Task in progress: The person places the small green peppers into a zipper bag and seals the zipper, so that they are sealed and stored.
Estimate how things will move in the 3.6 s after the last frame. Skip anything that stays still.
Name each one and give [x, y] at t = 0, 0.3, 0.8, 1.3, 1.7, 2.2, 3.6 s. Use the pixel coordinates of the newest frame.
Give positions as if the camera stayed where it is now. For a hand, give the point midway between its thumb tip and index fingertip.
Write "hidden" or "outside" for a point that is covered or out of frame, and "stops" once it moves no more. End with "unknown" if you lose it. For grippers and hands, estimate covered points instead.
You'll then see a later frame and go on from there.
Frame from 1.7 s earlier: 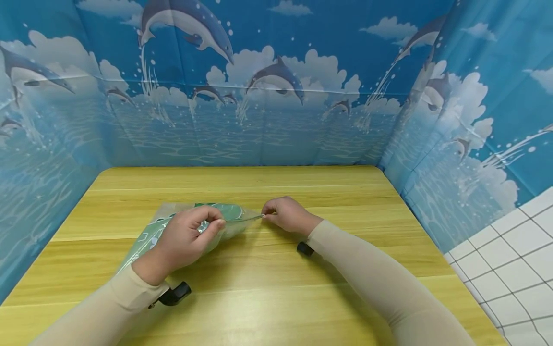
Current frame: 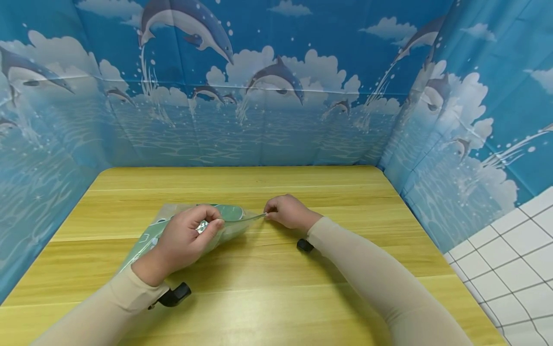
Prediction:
left hand: [229, 225] [229, 226] [227, 224] [228, 225] [230, 225] [234, 226] [254, 226]
right hand: [273, 217] [273, 217] [274, 216] [274, 215] [275, 213] [277, 208] [289, 200]

